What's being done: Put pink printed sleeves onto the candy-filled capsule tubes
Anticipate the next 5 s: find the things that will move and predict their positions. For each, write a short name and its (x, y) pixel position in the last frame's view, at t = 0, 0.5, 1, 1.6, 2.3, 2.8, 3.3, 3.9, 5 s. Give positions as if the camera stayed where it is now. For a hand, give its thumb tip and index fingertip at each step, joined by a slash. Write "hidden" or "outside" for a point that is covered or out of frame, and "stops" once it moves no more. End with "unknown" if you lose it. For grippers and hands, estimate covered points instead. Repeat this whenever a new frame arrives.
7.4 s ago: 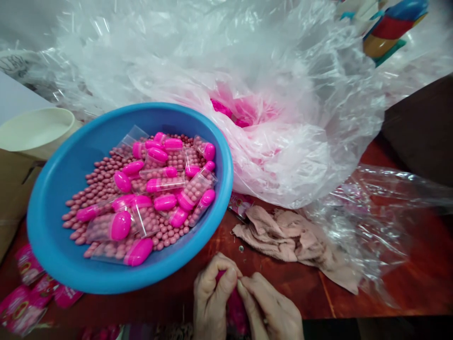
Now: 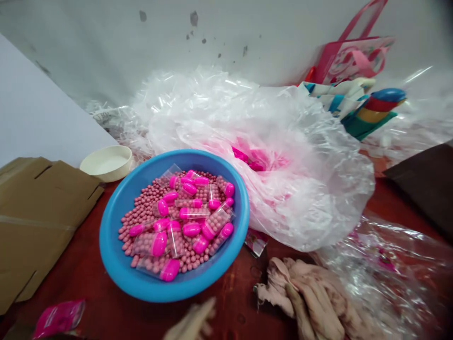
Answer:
crumpled beige cloth: (301, 288) (332, 296) (333, 306) stops
stack of pink printed sleeves: (256, 243) (256, 243) (252, 242) (248, 266) (253, 270) (253, 272) (254, 274) (275, 278) (276, 284)
small pink and silver sleeve packet: hidden hidden hidden hidden hidden hidden hidden (249, 255) (255, 245)
right hand: (290, 292)/(287, 284) (332, 289)/(319, 275) (255, 246)/(254, 231) (252, 277)/(253, 271) (266, 285)/(254, 281) (267, 286)/(254, 282) (270, 284)/(259, 285) (291, 285)/(282, 288) (288, 311)/(284, 299)

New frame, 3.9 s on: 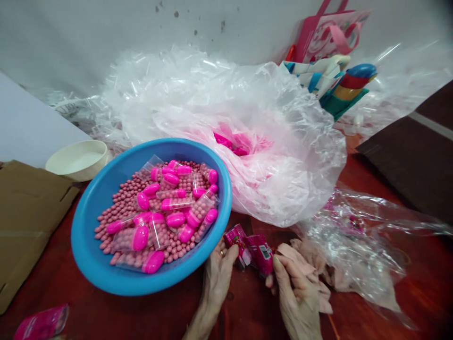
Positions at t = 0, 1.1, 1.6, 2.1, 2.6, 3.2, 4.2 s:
stack of pink printed sleeves: (259, 255) (259, 261) (248, 280) (235, 280) (235, 279) (237, 280) (221, 291)
small pink and silver sleeve packet: (235, 237) (240, 227) stops
left hand: (238, 243)/(238, 235) (248, 272)/(240, 254) (246, 268)/(247, 269) unknown
right hand: (273, 259)/(266, 263) (271, 282)/(266, 272) (254, 264)/(254, 256) (232, 275)/(232, 270) (223, 265)/(224, 252) (251, 252)/(249, 270) (219, 265)/(221, 259)

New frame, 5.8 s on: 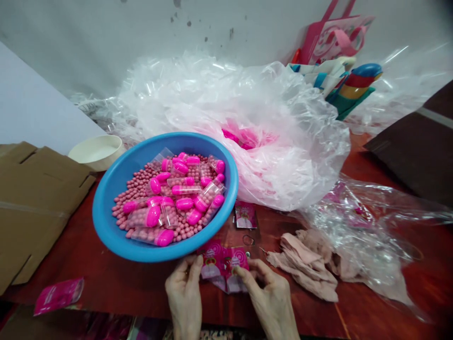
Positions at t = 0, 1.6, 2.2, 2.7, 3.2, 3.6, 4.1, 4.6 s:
stack of pink printed sleeves: (236, 269) (177, 263) (177, 263) (177, 263) (177, 263) (177, 263) (177, 263) hidden
single pink printed sleeve: (211, 263) (168, 242) (159, 222) (139, 207) (135, 195) (129, 194) (138, 193) (135, 202)
left hand: (203, 255)/(203, 264) (157, 227)/(158, 225) (146, 217)/(147, 212) (133, 200)/(130, 197) (126, 190)/(128, 193) (118, 190)/(122, 195) (135, 193)/(136, 195) (132, 189)/(135, 192)
right hand: (238, 264)/(238, 271) (189, 244)/(176, 235) (173, 224)/(181, 231) unknown

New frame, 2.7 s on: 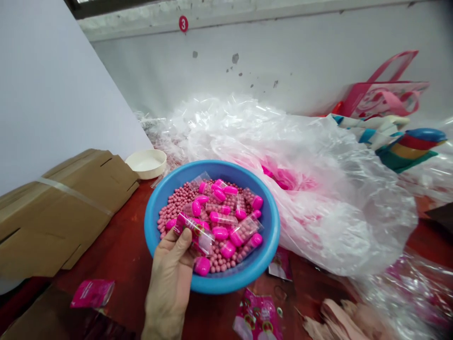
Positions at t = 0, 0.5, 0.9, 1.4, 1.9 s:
single pink printed sleeve: (196, 232) (193, 219) (189, 218) (199, 220) (195, 227)
left hand: (194, 225)/(188, 220) (189, 214)/(184, 215) (185, 214)/(180, 216) (201, 221)/(194, 219) (195, 215)/(192, 216)

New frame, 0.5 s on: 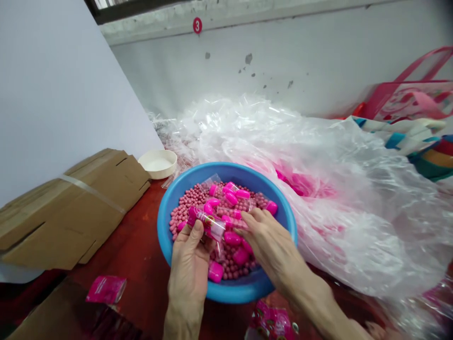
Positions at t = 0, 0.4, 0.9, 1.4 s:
single pink printed sleeve: (207, 224) (204, 222) (214, 225) (210, 233)
left hand: (205, 219)/(198, 219) (201, 218)/(194, 220) (217, 227)/(209, 224) (211, 220)/(207, 220)
right hand: (237, 237)/(235, 221) (247, 223)/(235, 224) (223, 228)/(224, 221) (228, 216)/(229, 244)

